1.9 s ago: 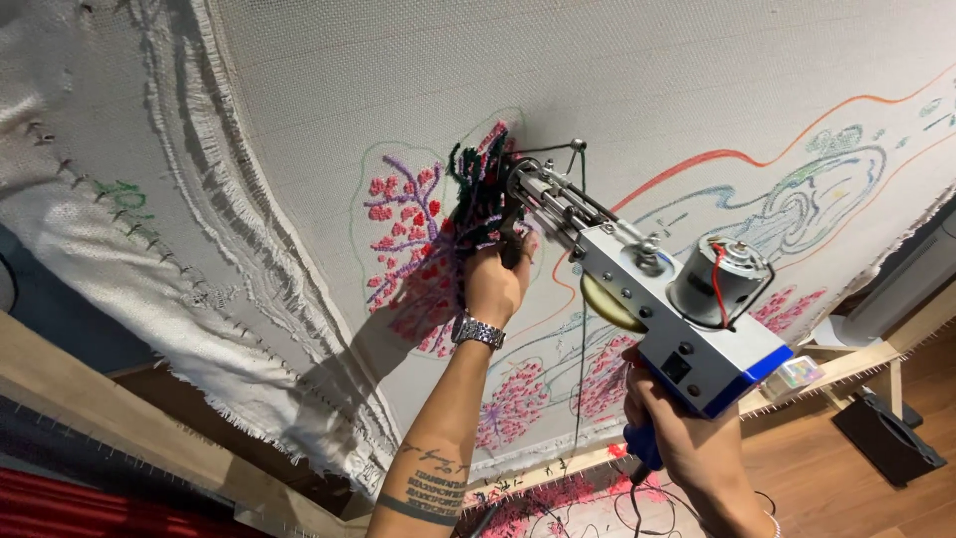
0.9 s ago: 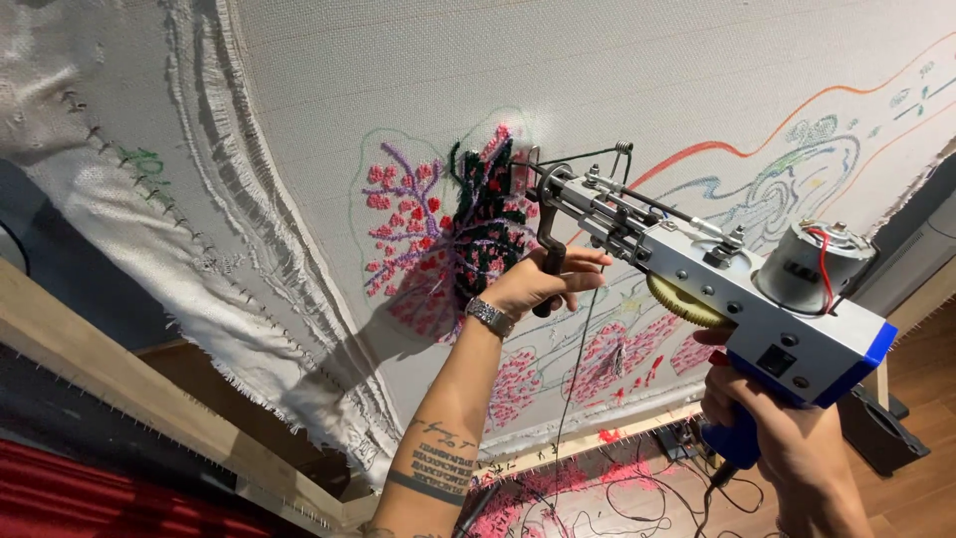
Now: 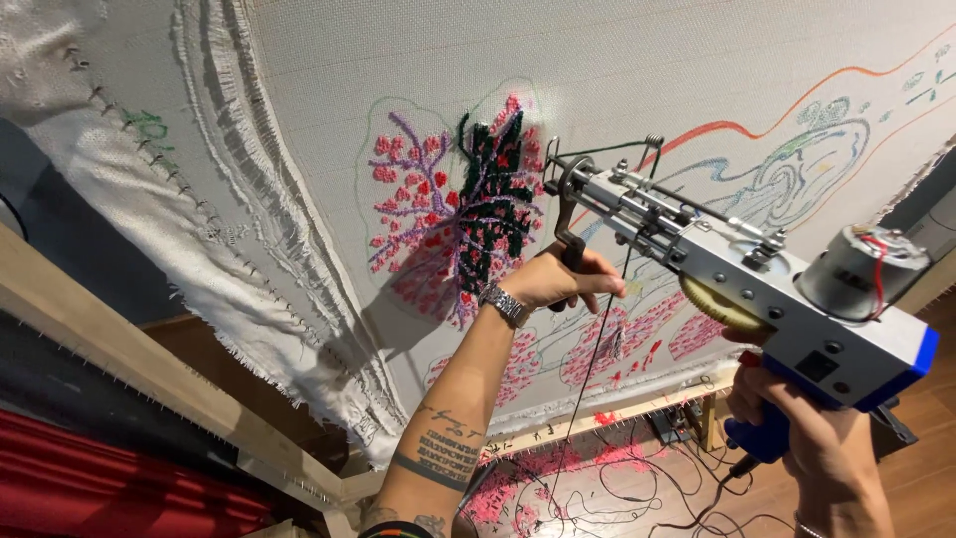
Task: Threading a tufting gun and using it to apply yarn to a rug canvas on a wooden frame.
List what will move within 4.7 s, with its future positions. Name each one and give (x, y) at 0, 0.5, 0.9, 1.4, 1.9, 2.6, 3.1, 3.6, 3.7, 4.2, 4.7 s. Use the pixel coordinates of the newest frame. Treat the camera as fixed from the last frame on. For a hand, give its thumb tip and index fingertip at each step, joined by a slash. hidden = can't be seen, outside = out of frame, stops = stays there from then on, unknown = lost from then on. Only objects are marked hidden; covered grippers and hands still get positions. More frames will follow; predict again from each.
white and blue tufting gun: (750, 291) (718, 289) (712, 286) (669, 282) (659, 280) (663, 283) (663, 290) (672, 286) (677, 284) (735, 285) (714, 294)
dark green yarn strand: (606, 317) (590, 321) (589, 319) (576, 314) (569, 300) (582, 300) (580, 304) (561, 299) (596, 315) stops
left hand: (616, 284)/(617, 288) (604, 296)/(595, 298) (602, 294)/(597, 294) (599, 270)/(593, 275) (583, 248)/(580, 245) (575, 249)/(576, 243) (574, 245)/(573, 244) (586, 242)/(583, 241) (586, 243)/(584, 243) (615, 258)/(625, 258) (613, 280)/(617, 282)
right hand: (757, 375)/(747, 347) (732, 372)/(725, 347) (726, 371)/(725, 350) (671, 352)/(670, 328) (650, 360)/(652, 344) (653, 365)/(653, 347) (657, 369)/(656, 351) (666, 365)/(664, 346) (667, 362)/(663, 341) (735, 372)/(727, 344) (726, 381)/(723, 358)

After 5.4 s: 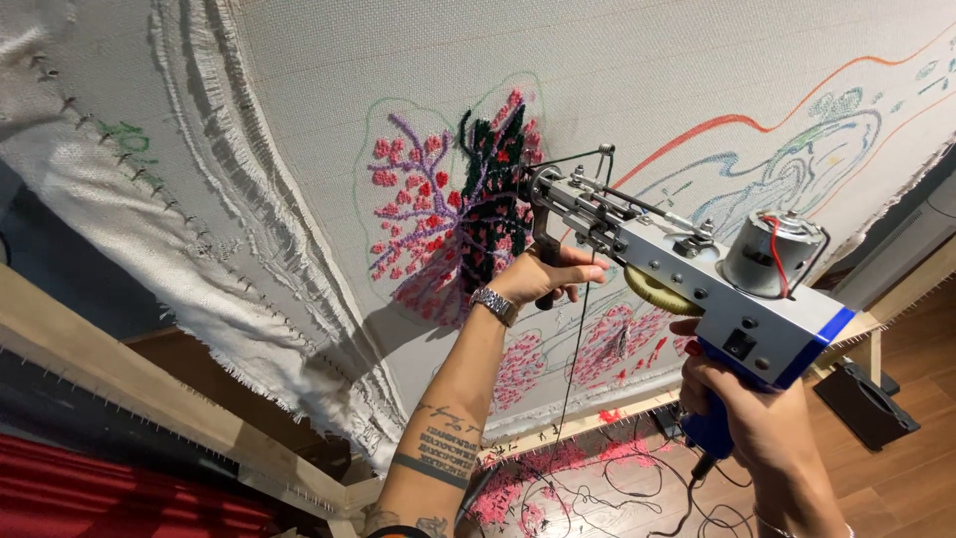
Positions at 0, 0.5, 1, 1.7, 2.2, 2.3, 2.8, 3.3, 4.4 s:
white and blue tufting gun: (687, 276) (649, 272) (654, 279) (653, 279) (682, 281) (698, 279) (755, 282) (713, 288) (653, 290)
dark green yarn strand: (584, 311) (569, 295) (572, 292) (519, 302) (585, 296) (578, 302) (608, 301) (597, 313) (573, 303)
left hand: (598, 270)/(601, 271) (567, 244)/(570, 242) (569, 238)/(563, 242) (565, 233)/(566, 239) (588, 242)/(583, 229) (595, 250)/(597, 234) (625, 253)/(632, 253) (609, 274)/(614, 267) (571, 252)/(573, 253)
right hand: (697, 366)/(689, 339) (646, 351)/(639, 336) (651, 354)/(646, 334) (651, 355)/(644, 341) (681, 363)/(671, 335) (701, 365)/(692, 340) (757, 375)/(743, 347) (728, 378)/(721, 359) (649, 367)/(645, 351)

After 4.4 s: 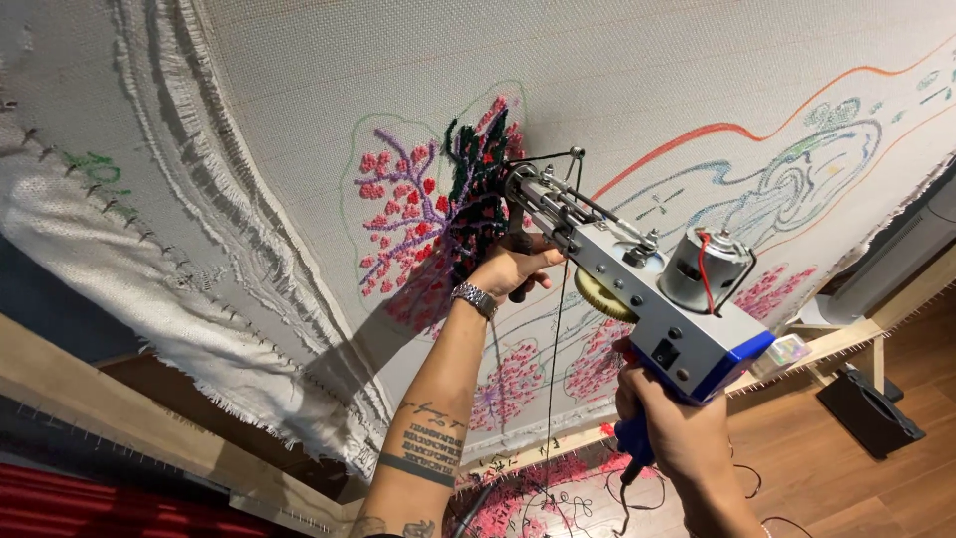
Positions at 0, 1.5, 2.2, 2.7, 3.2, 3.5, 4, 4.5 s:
white and blue tufting gun: (639, 291) (637, 293) (682, 291) (731, 287) (716, 288) (722, 292) (685, 328) (572, 404)
dark green yarn strand: (560, 306) (570, 311) (573, 304) (588, 305) (593, 311) (593, 313) (564, 345) (560, 365)
left hand: (560, 254)/(562, 255) (553, 247)/(542, 253) (581, 258)/(580, 259) (608, 258)/(614, 259) (607, 264)/(610, 267) (610, 263)/(614, 272) (561, 300)/(554, 303) (522, 329)/(533, 332)
right hand: (632, 370)/(629, 353) (630, 374)/(627, 357) (680, 375)/(671, 348) (736, 380)/(726, 360) (722, 375)/(716, 358) (728, 384)/(722, 362) (744, 427)/(713, 387) (575, 357)/(564, 321)

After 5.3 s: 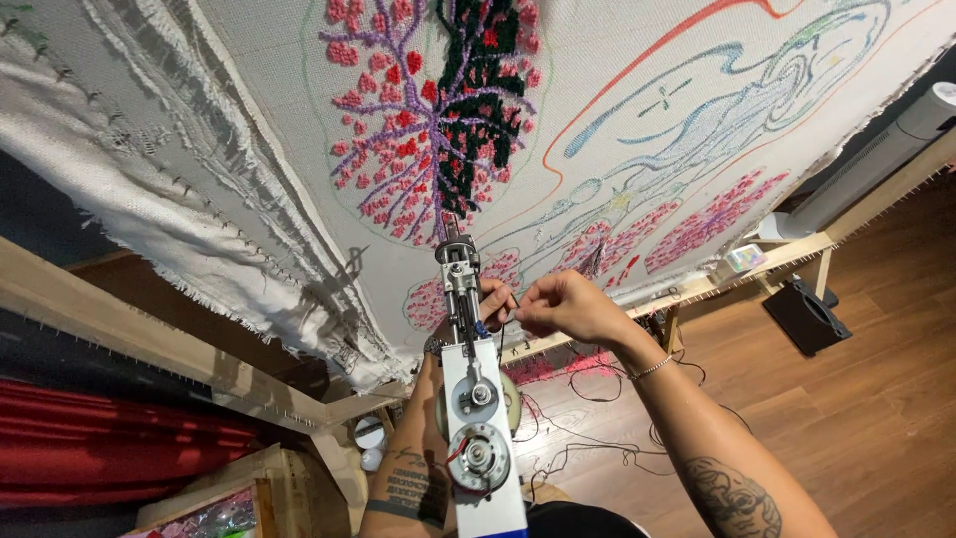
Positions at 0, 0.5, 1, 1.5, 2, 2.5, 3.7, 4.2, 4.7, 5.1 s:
white and blue tufting gun: (475, 389) (516, 425) (506, 413) (519, 415) (523, 423) (529, 434) (531, 464) (526, 453) (545, 454) (541, 456)
dark green yarn strand: (512, 303) (533, 302) (523, 305) (518, 321) (519, 311) (528, 317) (532, 373) (531, 369) (551, 365) (548, 368)
wire yarn threader with tassel: (595, 260) (595, 260) (595, 260) (595, 260) (595, 260) (595, 260) (595, 260) (604, 228) (525, 259) (518, 266)
left hand: (504, 290)/(506, 295) (520, 324)/(510, 330) (507, 328)/(510, 336) (487, 317)/(501, 324) (516, 339)/(508, 335) (512, 332)/(519, 326) (512, 345)/(534, 343) (518, 348)/(530, 339) (522, 335)/(543, 334) (505, 324)/(541, 334)
right hand: (519, 313)/(524, 321) (553, 270)/(545, 268) (533, 320)/(532, 313) (527, 332)/(526, 331) (523, 325)/(528, 303) (540, 316)/(523, 299) (622, 226)/(626, 228) (641, 217)/(645, 222) (525, 283)/(518, 276) (520, 288)/(511, 277)

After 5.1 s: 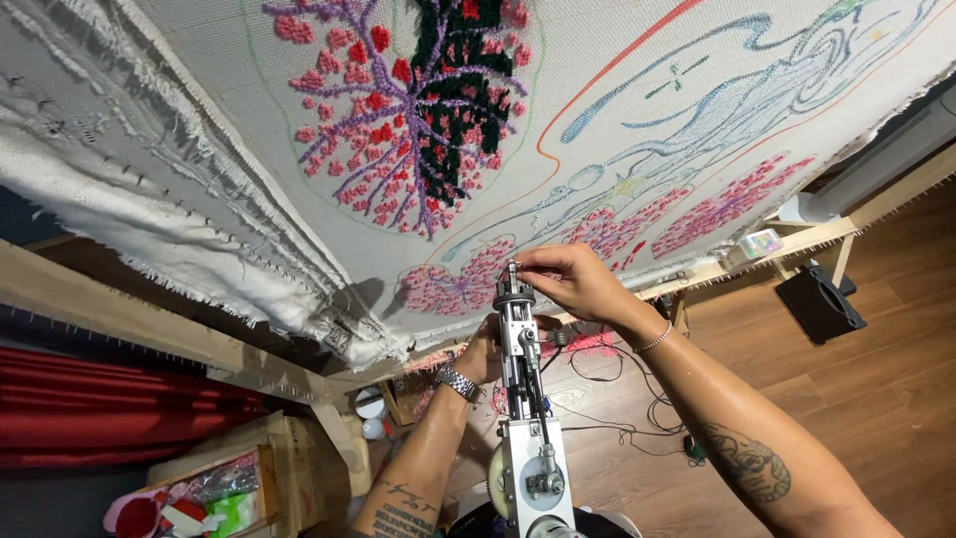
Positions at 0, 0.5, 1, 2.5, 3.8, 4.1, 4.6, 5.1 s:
dark green yarn strand: (548, 359) (548, 366) (551, 366) (532, 353) (518, 322) (512, 315) (543, 355) (532, 311)
wire yarn threader with tassel: (518, 269) (514, 278) (515, 280) (460, 287) (447, 280) (462, 281) (497, 277) (501, 277)
left hand: (507, 309)/(545, 321) (526, 352)/(538, 329) (510, 313)/(548, 327) (478, 307)/(521, 317) (473, 310)/(510, 308) (467, 311)/(511, 313) (499, 309)/(524, 315) (531, 339)/(534, 322)
right hand: (524, 277)/(515, 264) (519, 281)/(513, 270) (520, 283)/(510, 275) (550, 290)/(539, 275) (514, 304)/(510, 283) (508, 305)/(502, 286) (500, 278)/(505, 249) (521, 278)/(504, 271)

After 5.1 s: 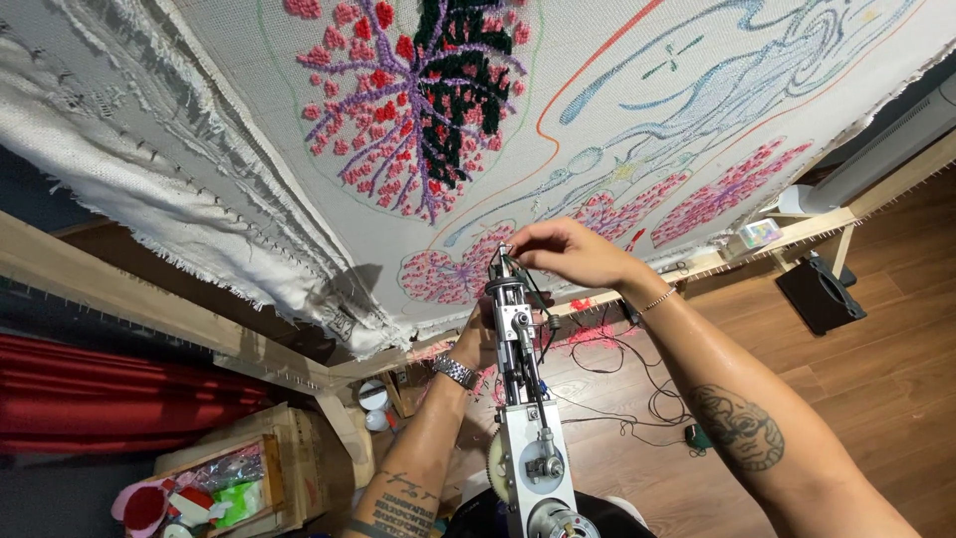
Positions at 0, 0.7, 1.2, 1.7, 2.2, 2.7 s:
white and blue tufting gun: (532, 433) (529, 427) (534, 425) (511, 428) (503, 427) (497, 427)
dark green yarn strand: (535, 291) (572, 291) (540, 292) (584, 270) (494, 302) (480, 302)
wire yarn threader with tassel: (505, 254) (702, 354) (591, 363) (668, 257) (619, 259) (588, 207)
left hand: (534, 322)/(536, 305) (515, 311)/(529, 298) (545, 309)/(547, 300) (489, 302)/(502, 296) (461, 288)/(486, 302) (454, 295)/(477, 304)
right hand: (523, 259)/(507, 254) (634, 281)/(635, 282) (568, 314)/(560, 310) (661, 236)/(664, 243) (670, 166)/(673, 162) (636, 140)/(643, 139)

